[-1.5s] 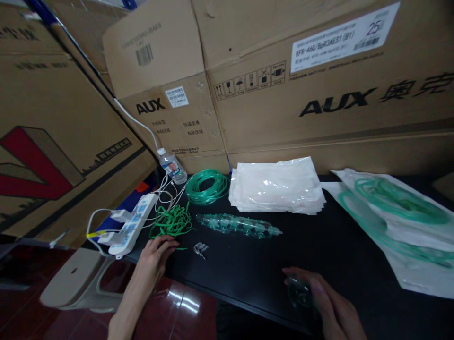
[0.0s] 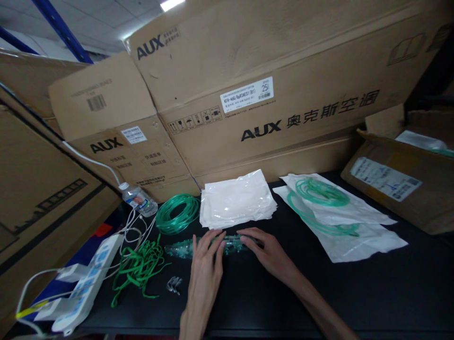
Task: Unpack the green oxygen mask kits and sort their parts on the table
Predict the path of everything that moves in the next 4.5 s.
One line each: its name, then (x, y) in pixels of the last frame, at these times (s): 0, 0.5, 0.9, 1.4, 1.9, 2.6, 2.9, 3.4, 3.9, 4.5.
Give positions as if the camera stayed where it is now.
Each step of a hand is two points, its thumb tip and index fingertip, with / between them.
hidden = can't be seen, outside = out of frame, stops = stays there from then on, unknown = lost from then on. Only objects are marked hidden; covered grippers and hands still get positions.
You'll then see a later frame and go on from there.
white and clear plastic pouch: (331, 198) (331, 198) (331, 198) (331, 198) (331, 198) (329, 206) (329, 205) (331, 212) (350, 246) (332, 253)
coil of green tubing: (322, 192) (322, 192) (322, 192) (322, 192) (322, 192) (315, 192) (315, 189) (326, 196) (348, 232) (329, 247)
clear green oxygen mask: hidden hidden hidden hidden hidden (316, 191) (317, 188) (335, 192) (362, 235) (340, 244)
green elastic strap: hidden hidden hidden hidden hidden hidden hidden (330, 186) (347, 225) (327, 243)
left hand: (220, 245)/(227, 235) (220, 249)/(226, 235) (219, 247)/(224, 234) (216, 260)/(220, 244) (306, 251)/(309, 239) (302, 200)/(307, 199) (301, 198)/(301, 194) (294, 210)/(300, 200) (276, 264)/(282, 265) (297, 288)/(295, 271)
right hand: (242, 238)/(235, 234) (237, 241)/(230, 235) (231, 240)/(228, 231) (321, 225)/(308, 205) (340, 208)/(327, 195) (356, 249)/(345, 236) (382, 240)/(365, 234) (404, 213)/(373, 212) (367, 229)/(359, 220) (365, 243)/(336, 236)

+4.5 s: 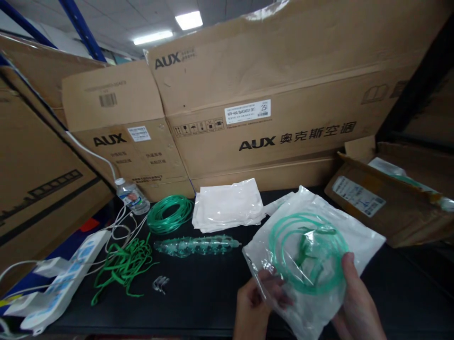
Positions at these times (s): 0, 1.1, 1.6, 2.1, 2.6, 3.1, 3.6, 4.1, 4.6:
white and clear plastic pouch: (311, 257) (261, 204) (223, 199) (230, 204) stops
coil of green tubing: (309, 252) hidden hidden (254, 282) (253, 295) (253, 288) (249, 292) (251, 295) (255, 296)
clear green oxygen mask: (318, 249) hidden hidden hidden (263, 303) (264, 298) (257, 283) (255, 277) (261, 276)
green elastic strap: (306, 247) hidden hidden (250, 292) (250, 292) hidden hidden hidden hidden
right hand: (337, 249)/(316, 244) (272, 213)/(275, 217) (247, 225)/(250, 219) (207, 209)/(214, 195) (233, 223)/(229, 213) (264, 314)/(249, 291) (264, 293)/(249, 285) (254, 280)/(248, 283) (254, 272)/(250, 279)

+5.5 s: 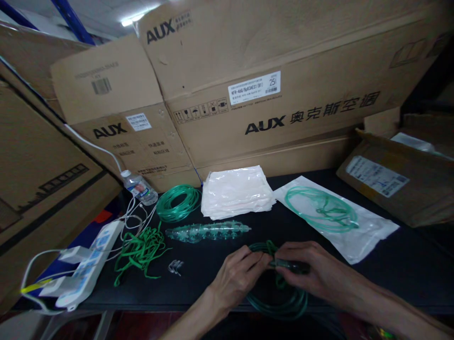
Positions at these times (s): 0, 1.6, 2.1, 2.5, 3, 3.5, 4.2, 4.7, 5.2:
coil of green tubing: (277, 282) (235, 252) (183, 195) (182, 198) stops
clear green oxygen mask: (289, 266) hidden hidden hidden (294, 260) (283, 266) (285, 265) (281, 272) (286, 261)
green elastic strap: (274, 255) hidden hidden hidden (276, 254) (268, 247) (271, 256) (275, 265) (287, 274)
metal nose clip: hidden hidden hidden hidden (299, 273) (284, 278) (293, 269) hidden hidden
left hand: (267, 266)/(272, 263) (231, 259)/(223, 273) (179, 191)/(173, 199) (187, 200)/(181, 201) (273, 270)/(275, 262) (270, 263)/(273, 259) (275, 268)/(279, 271) (274, 280)/(280, 277) (276, 289)/(282, 288)

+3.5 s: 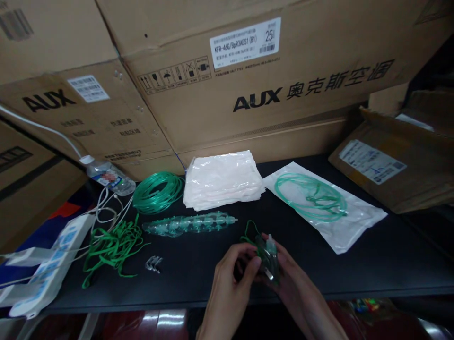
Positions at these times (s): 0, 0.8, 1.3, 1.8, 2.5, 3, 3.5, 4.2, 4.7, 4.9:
clear green oxygen mask: (269, 260) (271, 258) (266, 264) (272, 253) (274, 249) (269, 255) (269, 259) (274, 247) (277, 240) (264, 240)
green elastic strap: (254, 240) (257, 249) (260, 257) (272, 267) (274, 275) (258, 263) (255, 264) (263, 311) (113, 240) (109, 241)
metal nose clip: (270, 275) (279, 264) hidden hidden (286, 258) (279, 264) (279, 267) (283, 257) (286, 251) (273, 249)
left hand: (256, 259)/(259, 254) (261, 264)/(265, 266) (259, 274)/(265, 270) (260, 284)/(267, 283) (273, 266)/(276, 278) (262, 271)/(267, 278) (261, 269)/(269, 279) (248, 326)/(254, 327) (107, 240)/(109, 243) (112, 244)/(119, 240)
right hand: (280, 249)/(264, 237) (275, 270)/(270, 248) unknown

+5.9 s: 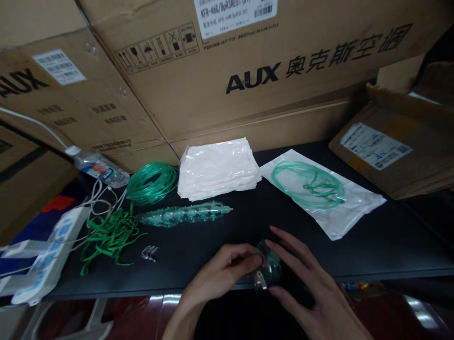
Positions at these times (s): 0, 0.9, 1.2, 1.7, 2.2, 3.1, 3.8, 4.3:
clear green oxygen mask: (265, 265) (260, 262) (265, 260) (266, 261) (257, 258) (267, 262) (264, 257) (259, 258)
metal nose clip: (260, 280) (252, 256) (253, 256) (252, 258) (244, 256) (251, 255) (252, 246) (249, 248)
left hand: (263, 256)/(267, 268) (248, 252)/(250, 235) (248, 252)/(253, 246) (249, 253)/(255, 254) (241, 253)/(246, 258) (247, 256)/(250, 256) (244, 252)/(248, 255) (247, 251)/(251, 259)
right hand: (275, 282)/(268, 248) (261, 273)/(251, 247) (260, 266)/(249, 250) (263, 266)/(255, 253) (255, 264)/(246, 246) (256, 262)/(246, 261) (258, 255)/(249, 255) (256, 257)/(243, 256)

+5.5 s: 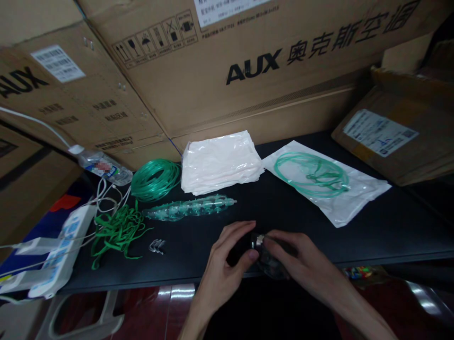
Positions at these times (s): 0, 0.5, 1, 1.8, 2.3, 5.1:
clear green oxygen mask: (270, 259) (268, 271) (262, 272) (264, 268) (260, 260) hidden
metal nose clip: (258, 241) (253, 257) (249, 259) (251, 259) (243, 255) (155, 248)
left hand: (256, 250)/(258, 227) (256, 271)/(261, 248) (250, 270)/(253, 250) (252, 271)/(254, 249) (247, 268)/(248, 249) (164, 251)/(165, 235)
right hand: (260, 239)/(261, 258) (253, 250)/(260, 275) (252, 247)/(256, 274) (270, 262)/(253, 257) (273, 256)/(260, 251) unknown

